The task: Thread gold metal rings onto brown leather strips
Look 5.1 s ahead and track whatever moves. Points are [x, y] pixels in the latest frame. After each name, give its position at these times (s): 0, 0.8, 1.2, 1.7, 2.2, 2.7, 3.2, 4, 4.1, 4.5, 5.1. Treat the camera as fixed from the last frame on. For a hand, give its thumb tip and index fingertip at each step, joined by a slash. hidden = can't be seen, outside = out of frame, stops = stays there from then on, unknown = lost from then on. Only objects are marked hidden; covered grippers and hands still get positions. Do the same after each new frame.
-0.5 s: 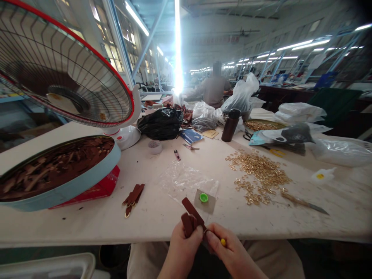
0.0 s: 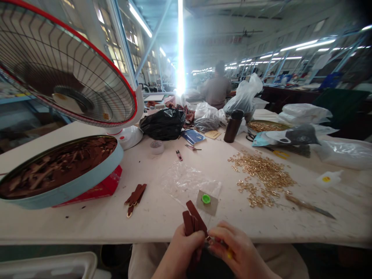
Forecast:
brown leather strip with gold ring: [196, 216] [225, 227] [227, 225] [224, 226] [212, 214] [197, 198] [197, 197] [214, 203] [215, 207] [220, 214] [222, 217]
bunch of brown leather strips: [188, 224] [202, 239] [199, 238] [196, 236] [192, 228] [179, 211] [179, 211] [189, 217] [188, 219] [192, 224] [193, 227]
yellow-handled awl: [229, 253] [235, 246] [231, 241] [228, 242] [224, 225] [230, 195] [228, 194] [247, 216] [245, 218] [270, 223] [230, 229]
left hand: [203, 235]/[203, 239] [214, 245]/[208, 249] [212, 241]/[208, 244] [212, 239]/[208, 245] [206, 229]/[203, 233] [192, 210]/[189, 214] [193, 209]/[189, 214] [208, 217]/[202, 221] [209, 219]/[203, 223] [213, 226]/[203, 227] [209, 231]/[201, 235]
right hand: [210, 245]/[209, 245] [217, 236]/[211, 231] [215, 232]/[212, 235] [212, 232]/[212, 240] [211, 216]/[211, 228] [223, 185]/[220, 196] [220, 184]/[218, 195] [249, 198]/[241, 215] [249, 200]/[242, 217] [269, 205]/[259, 220] [210, 231]/[210, 234]

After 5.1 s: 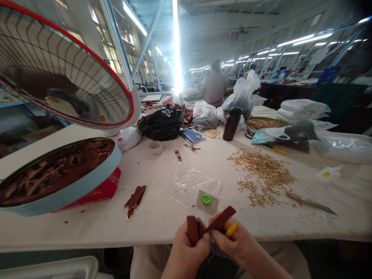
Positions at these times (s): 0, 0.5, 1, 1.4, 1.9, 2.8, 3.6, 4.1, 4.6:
brown leather strip with gold ring: [221, 219] [227, 238] [211, 223] [202, 214] [130, 198] [132, 207] hidden hidden hidden
bunch of brown leather strips: [193, 229] [192, 241] [184, 234] [181, 229] [121, 210] [190, 219] hidden hidden hidden
yellow-handled awl: [231, 230] [232, 240] [228, 230] [215, 226] [211, 222] [246, 246] [257, 203] [257, 197] [310, 259]
left hand: [209, 234]/[202, 237] [206, 247]/[201, 250] [204, 235]/[198, 239] [198, 228]/[192, 233] [136, 208]/[133, 212] [206, 217]/[201, 211] unknown
right hand: [210, 233]/[211, 236] [210, 246]/[212, 244] [206, 225]/[212, 242] [195, 229]/[195, 231] [199, 208]/[193, 218] [225, 233]/[230, 249] [261, 203]/[256, 203] [257, 202]/[258, 200] [285, 241]/[285, 241]

